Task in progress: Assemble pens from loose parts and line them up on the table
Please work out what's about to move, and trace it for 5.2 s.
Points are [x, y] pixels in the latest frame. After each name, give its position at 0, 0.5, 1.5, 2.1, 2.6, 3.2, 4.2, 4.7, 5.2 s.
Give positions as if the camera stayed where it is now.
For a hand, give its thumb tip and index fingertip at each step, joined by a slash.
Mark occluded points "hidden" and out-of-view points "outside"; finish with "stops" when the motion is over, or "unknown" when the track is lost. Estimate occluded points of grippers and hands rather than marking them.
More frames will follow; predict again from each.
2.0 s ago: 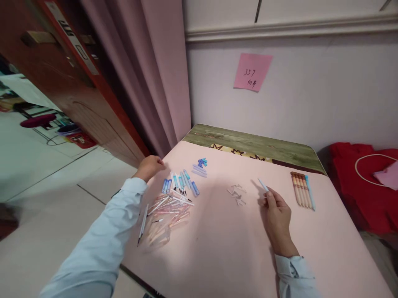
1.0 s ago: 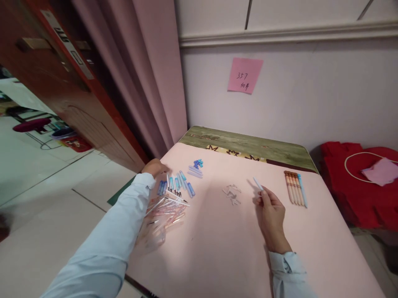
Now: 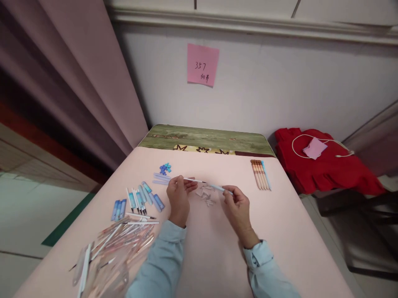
light blue pen barrel: [220, 190] [219, 189] [224, 183] [215, 190] [219, 188] [226, 185] stops
lavender pen barrel: [161, 182] [161, 182] [161, 182] [161, 182] [161, 182] [161, 182] [179, 177] [185, 184] [189, 180]
left hand: [182, 174]/[184, 178] [187, 175]/[187, 179] [192, 176]/[194, 177] [211, 184]/[212, 175] [203, 180]/[201, 170] [164, 185]/[151, 177] [186, 179]/[173, 170] [189, 190]/[185, 175] [195, 188]/[189, 172]
right hand: [225, 192]/[222, 189] [224, 192]/[221, 189] [224, 190]/[222, 188] [217, 198]/[213, 199] [221, 196]/[218, 193] [226, 193]/[226, 190] stops

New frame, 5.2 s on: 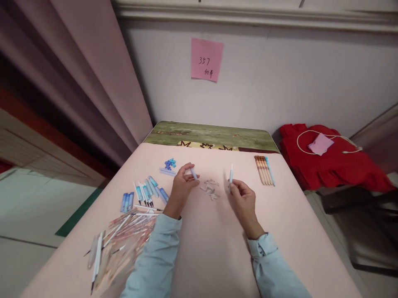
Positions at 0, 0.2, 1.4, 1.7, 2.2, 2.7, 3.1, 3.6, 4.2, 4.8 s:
lavender pen barrel: [193, 174] [198, 174] [188, 177] [187, 177] [187, 175] [180, 173] [185, 173] [197, 177] [200, 177] [195, 177]
small white plastic pen insert: hidden hidden hidden hidden hidden hidden [212, 181] [212, 179] [210, 180] [220, 176]
left hand: [200, 181]/[194, 166] [202, 185]/[198, 165] [188, 179]/[188, 173] [188, 179]/[188, 173] [183, 170]/[182, 168] [177, 168]/[177, 169] [182, 170]/[180, 171] [192, 172]/[191, 171] stops
right hand: [231, 185]/[229, 182] [231, 185]/[229, 182] [230, 184]/[227, 182] [228, 186]/[224, 183] [236, 187]/[235, 184] [220, 185]/[218, 187] [216, 184]/[215, 187] [214, 178]/[215, 179] [215, 182]/[214, 180] [224, 177]/[221, 175]

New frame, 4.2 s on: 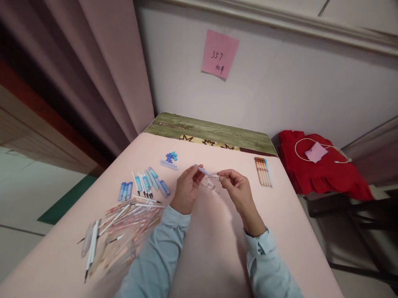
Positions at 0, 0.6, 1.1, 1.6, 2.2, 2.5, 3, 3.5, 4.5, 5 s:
lavender pen barrel: [204, 172] [200, 171] [194, 174] [189, 179] [183, 184] stops
small white plastic pen insert: [215, 175] [225, 172] [239, 173] [231, 176] [229, 176] [228, 176] [231, 175] [236, 174] [232, 174] [232, 174]
left hand: [197, 167]/[196, 166] [199, 166]/[196, 164] [194, 165]/[191, 164] [190, 177]/[191, 173] [126, 169]/[126, 170] [117, 175]/[116, 176] [145, 182]/[140, 179] [149, 183]/[144, 180] unknown
right hand: [220, 178]/[218, 176] [229, 173]/[226, 171] [246, 174]/[244, 175] [237, 177]/[236, 180] [234, 177]/[233, 180] [233, 178]/[233, 180] [236, 176]/[235, 177] [242, 174]/[239, 174] [238, 176]/[237, 176] [238, 176]/[236, 176]

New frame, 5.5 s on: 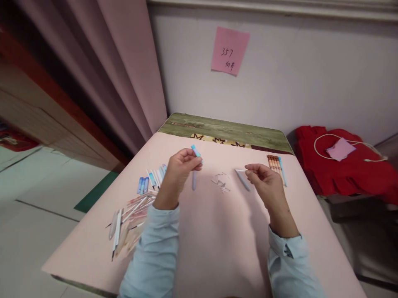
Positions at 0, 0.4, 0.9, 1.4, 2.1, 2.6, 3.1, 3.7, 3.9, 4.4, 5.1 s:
blue patterned upper pen barrel: [196, 152] [221, 161] [224, 164] [228, 166] [230, 167] [201, 154] [204, 157] [225, 168] [224, 167] [225, 169] [212, 163]
small pale pen mechanism piece: hidden hidden hidden hidden hidden hidden [230, 176] [233, 168] [233, 168] [232, 171] hidden
left hand: [202, 160]/[196, 159] [225, 164]/[225, 163] [231, 166]/[231, 164] [234, 169]/[233, 168] [234, 168]/[234, 169] [203, 155]/[204, 154] [205, 157]/[205, 156] [225, 168]/[225, 168] [226, 168]/[226, 169] [230, 170]/[229, 172] [214, 164]/[214, 164]
right hand: [246, 171]/[245, 168] [244, 170]/[244, 164] [247, 169]/[245, 164] [241, 170]/[242, 165] [242, 169]/[241, 166] [250, 168]/[249, 167] [234, 176]/[231, 176] [238, 168]/[236, 170] [238, 169]/[234, 170] [235, 171]/[233, 172] [245, 177]/[246, 179]

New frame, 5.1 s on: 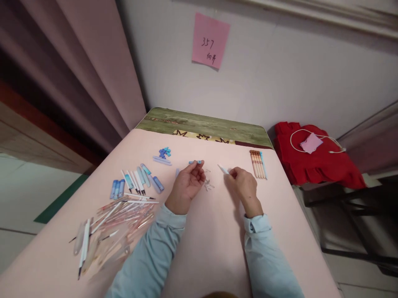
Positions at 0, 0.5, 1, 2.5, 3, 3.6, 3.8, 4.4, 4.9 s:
light blue pen barrel: [226, 172] [220, 170] [220, 172] [217, 169] [213, 166] [213, 170] [213, 170] [209, 171] [210, 179]
left hand: [197, 163]/[196, 163] [200, 163]/[200, 164] [205, 162]/[203, 164] [210, 162]/[211, 163] [205, 160]/[206, 160] [207, 161]/[208, 162] [209, 162]/[208, 162] [208, 163]/[208, 169] [206, 162]/[210, 169]
right hand: [229, 174]/[230, 176] [221, 173]/[219, 170] [221, 173]/[217, 170] [220, 166]/[220, 175] [219, 169]/[218, 176] [217, 169]/[216, 179] [211, 173]/[214, 175] [208, 175]/[208, 176] [208, 172]/[203, 180]

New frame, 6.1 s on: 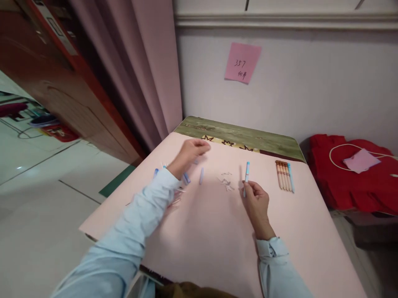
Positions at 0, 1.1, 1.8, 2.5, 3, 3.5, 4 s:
light blue pen barrel: [246, 185] [242, 182] [236, 183] [236, 182] [237, 182] [297, 178] [295, 181]
blue patterned upper pen barrel: [248, 170] [243, 168] [230, 169] [230, 169] [233, 169] [298, 164] [294, 169]
small blue pen end cap: hidden [202, 149] [225, 158] [226, 160] [230, 161] [300, 154] [295, 161]
left hand: [211, 150]/[208, 149] [203, 152]/[204, 152] [227, 160]/[225, 158] [229, 162]/[226, 160] [235, 162]/[229, 161] [218, 150]/[216, 150] [208, 142]/[208, 142]
right hand: [245, 183]/[243, 184] [242, 182]/[239, 183] [238, 188]/[235, 187] [235, 186]/[238, 182] [237, 185]/[238, 185] [295, 180]/[296, 182] [298, 179]/[298, 183]

